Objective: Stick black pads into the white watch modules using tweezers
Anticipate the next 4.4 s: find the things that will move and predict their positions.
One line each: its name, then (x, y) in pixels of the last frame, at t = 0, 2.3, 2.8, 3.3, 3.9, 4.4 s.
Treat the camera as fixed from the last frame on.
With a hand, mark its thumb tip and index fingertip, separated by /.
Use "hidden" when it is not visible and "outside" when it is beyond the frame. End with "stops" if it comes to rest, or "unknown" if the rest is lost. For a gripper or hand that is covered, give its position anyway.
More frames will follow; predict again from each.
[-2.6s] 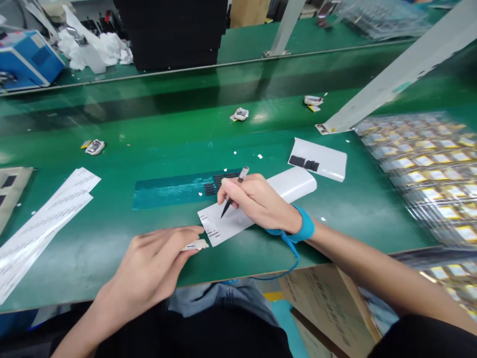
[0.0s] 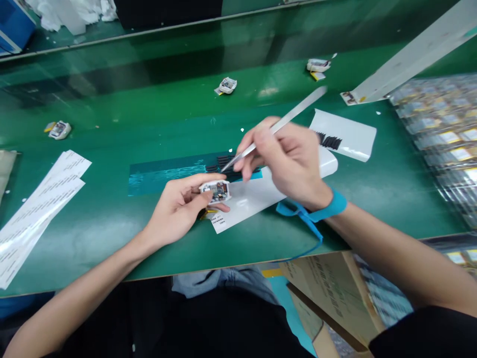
metal tweezers: (274, 129) hidden hidden (258, 213) (246, 229) (245, 228)
white watch module with yellow-edged battery: (215, 192) hidden (169, 167) (166, 175) (183, 184) (186, 183)
left hand: (219, 189)/(229, 180) (203, 196)/(222, 209) (174, 160)/(164, 172) (174, 167)/(166, 179) (192, 182)/(181, 190) (195, 187)/(185, 191)

